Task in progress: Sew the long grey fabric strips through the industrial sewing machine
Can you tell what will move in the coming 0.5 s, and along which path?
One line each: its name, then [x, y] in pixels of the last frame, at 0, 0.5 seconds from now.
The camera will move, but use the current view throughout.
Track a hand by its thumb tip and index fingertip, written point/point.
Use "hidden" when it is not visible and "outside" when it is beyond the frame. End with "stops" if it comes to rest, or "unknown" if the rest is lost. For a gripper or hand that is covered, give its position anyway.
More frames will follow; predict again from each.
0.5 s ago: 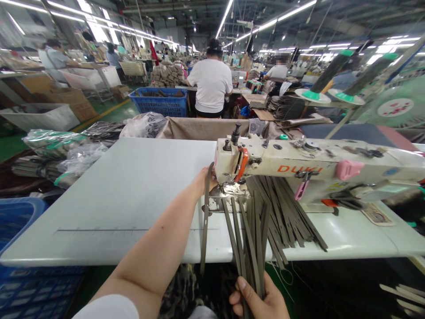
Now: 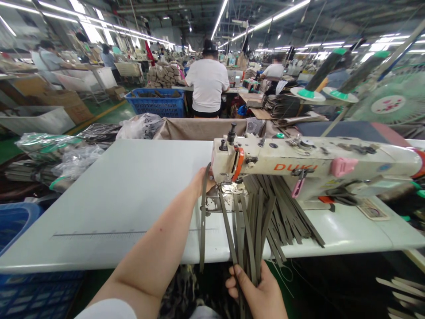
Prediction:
right hand: [234, 260]/[237, 266] [229, 250]/[235, 257]

